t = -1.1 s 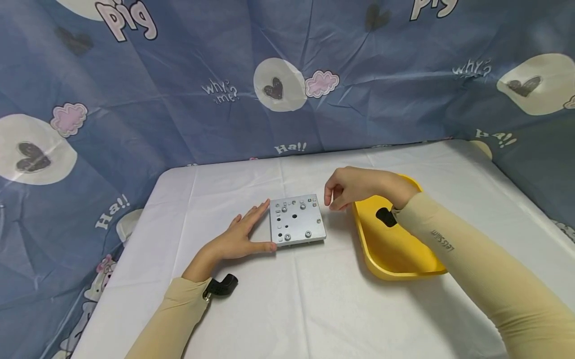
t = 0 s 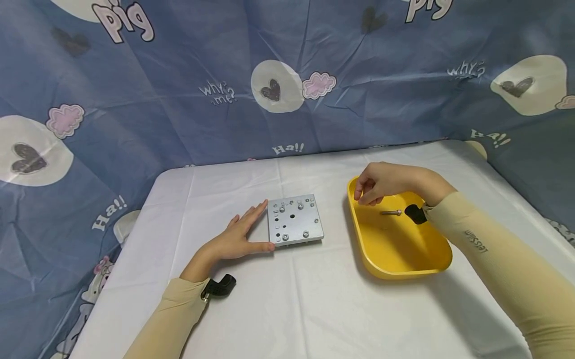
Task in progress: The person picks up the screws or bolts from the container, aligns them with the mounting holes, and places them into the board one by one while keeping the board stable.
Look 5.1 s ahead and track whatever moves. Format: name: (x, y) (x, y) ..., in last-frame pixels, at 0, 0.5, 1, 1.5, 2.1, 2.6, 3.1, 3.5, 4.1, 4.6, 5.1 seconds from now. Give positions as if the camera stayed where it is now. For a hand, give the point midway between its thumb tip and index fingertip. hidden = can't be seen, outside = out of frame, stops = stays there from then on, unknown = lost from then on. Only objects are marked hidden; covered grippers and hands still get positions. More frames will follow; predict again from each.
long silver bolt: (391, 212) (391, 212) (391, 212) (387, 211) (384, 211) (383, 211) (383, 211) (377, 209) (373, 201) (367, 196) (359, 192)
right hand: (354, 204) (382, 209) (392, 213) (389, 213) (385, 212) (385, 213) (384, 211) (380, 212) (376, 206) (370, 200) (361, 195)

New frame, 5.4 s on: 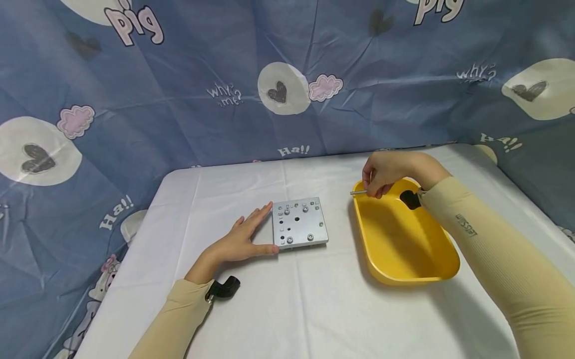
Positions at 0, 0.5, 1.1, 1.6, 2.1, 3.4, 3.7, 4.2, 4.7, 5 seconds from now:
long silver bolt: (359, 192) (345, 194) (332, 197) (321, 202) (309, 207) (295, 212) stops
right hand: (362, 194) (347, 195) (328, 193) (315, 195) (303, 199) (288, 206) stops

